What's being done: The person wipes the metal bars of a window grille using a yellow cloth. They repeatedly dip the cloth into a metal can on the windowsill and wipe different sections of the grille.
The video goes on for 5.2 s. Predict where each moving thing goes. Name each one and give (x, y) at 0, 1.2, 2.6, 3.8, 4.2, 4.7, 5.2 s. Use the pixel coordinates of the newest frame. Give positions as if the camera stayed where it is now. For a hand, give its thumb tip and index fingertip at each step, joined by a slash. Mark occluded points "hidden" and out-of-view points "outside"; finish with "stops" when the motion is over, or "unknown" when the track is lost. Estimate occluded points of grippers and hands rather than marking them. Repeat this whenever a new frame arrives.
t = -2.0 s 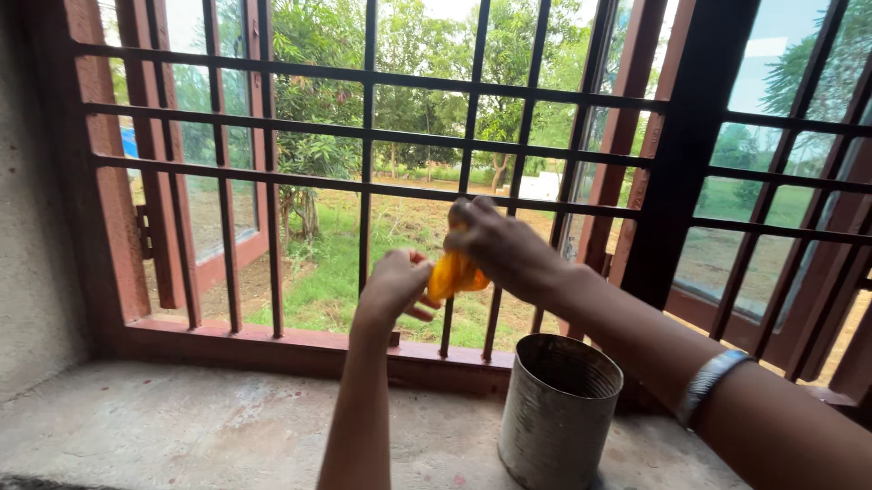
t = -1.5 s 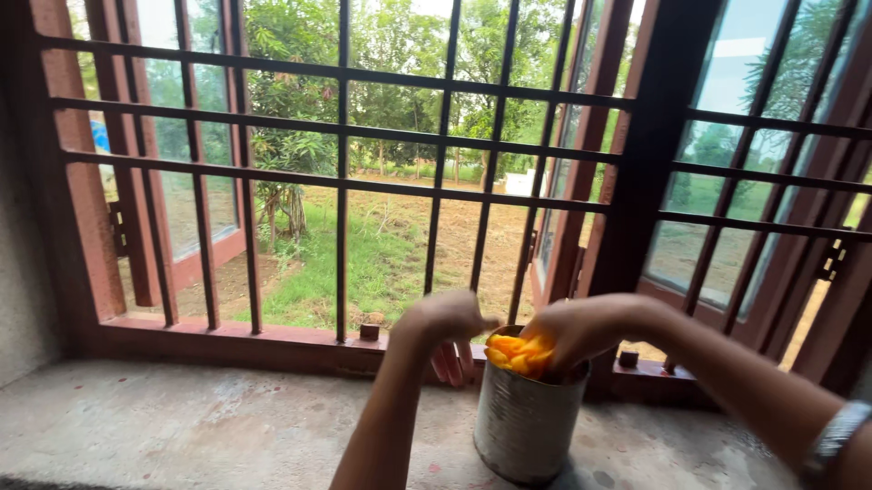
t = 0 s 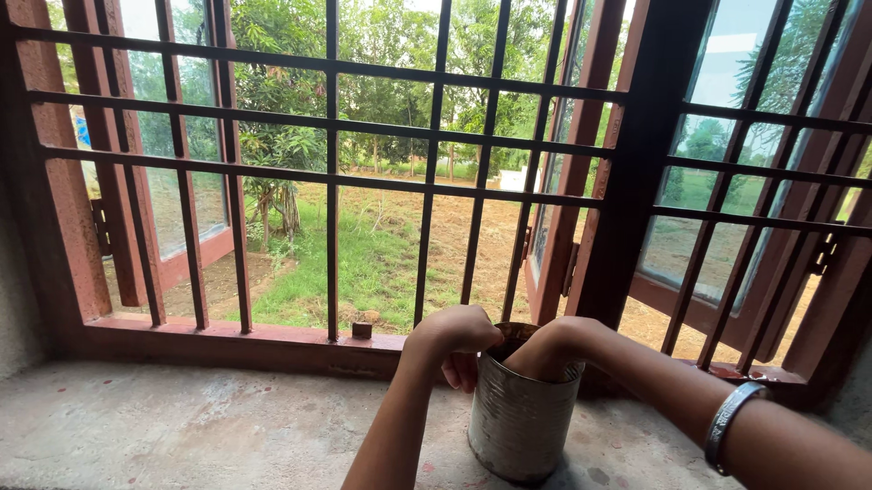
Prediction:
yellow cloth: hidden (584, 336) (609, 327) (527, 197) (513, 224) (506, 250) (501, 278)
ribbed metal can: (523, 406) (605, 384) (628, 379) stops
left hand: (487, 339)/(474, 365) (568, 313)/(558, 358) (576, 302)/(553, 345) (465, 251)/(463, 245) (461, 254)/(460, 242) (464, 254)/(463, 247) (464, 255)/(464, 248)
right hand: (521, 403)/(519, 399) (586, 346)/(593, 353) (593, 328)/(626, 348) (507, 214)/(533, 171) (508, 242)/(512, 209) (489, 266)/(497, 239) (491, 283)/(493, 263)

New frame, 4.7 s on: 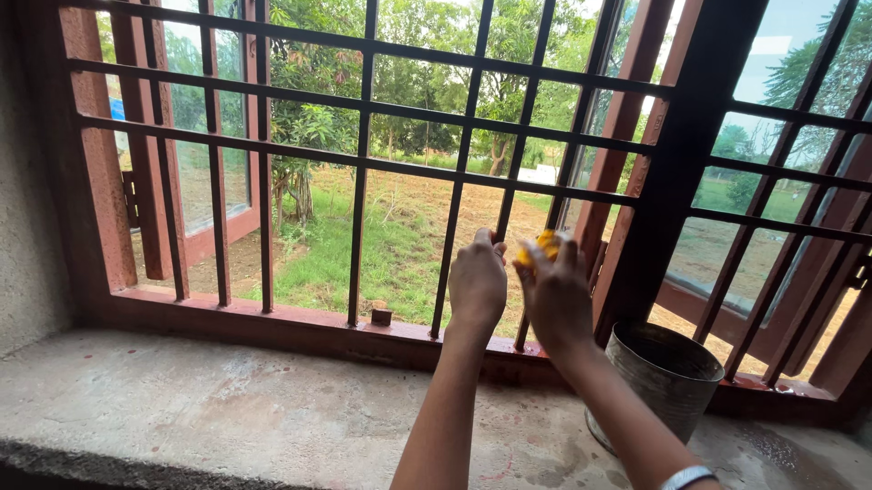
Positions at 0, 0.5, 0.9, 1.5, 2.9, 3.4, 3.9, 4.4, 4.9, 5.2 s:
yellow cloth: (540, 249) (532, 277) (530, 277) (502, 246) (509, 221) (508, 238) (498, 285) (497, 287) (496, 283) (504, 253)
left hand: (495, 250)/(493, 243) (495, 252)/(494, 244) (494, 251)/(489, 255) (502, 234)/(490, 229) (522, 204)/(509, 215) (516, 233)/(500, 237) (505, 285)/(490, 281) (502, 292)/(490, 273) (500, 286)/(487, 280) (504, 247)/(503, 262)
right hand: (520, 264)/(531, 237) (522, 282)/(525, 261) (523, 285)/(523, 266) (526, 273)/(547, 240) (542, 223)/(536, 224) (541, 225)/(540, 221) (541, 224)/(536, 224) stops

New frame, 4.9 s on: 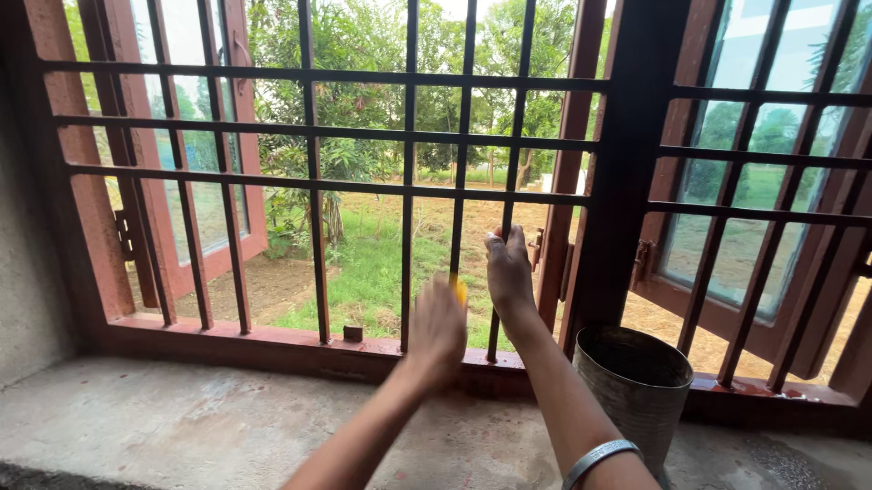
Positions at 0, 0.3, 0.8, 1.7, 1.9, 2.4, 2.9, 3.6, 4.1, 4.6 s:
yellow cloth: (458, 295) (460, 265) (450, 293) (487, 297) (498, 282) (447, 132) (474, 147) (406, 85) (536, 97) (448, 65)
left hand: (461, 298)/(449, 293) (458, 259)/(460, 274) (463, 291)/(431, 278) (482, 291)/(485, 287) (492, 279)/(484, 248) (438, 103)/(406, 73) (425, 132)/(397, 87) (422, 130)/(400, 76) (427, 133)/(394, 81) (426, 133)/(393, 86)
right hand: (493, 235)/(493, 237) (493, 236)/(492, 237) (482, 264)/(502, 254) (505, 290)/(491, 284) (495, 278)/(500, 257) (463, 134)/(452, 109) (480, 141)/(475, 120) (416, 81)/(412, 61) (536, 101)/(542, 71) (446, 78)/(456, 41)

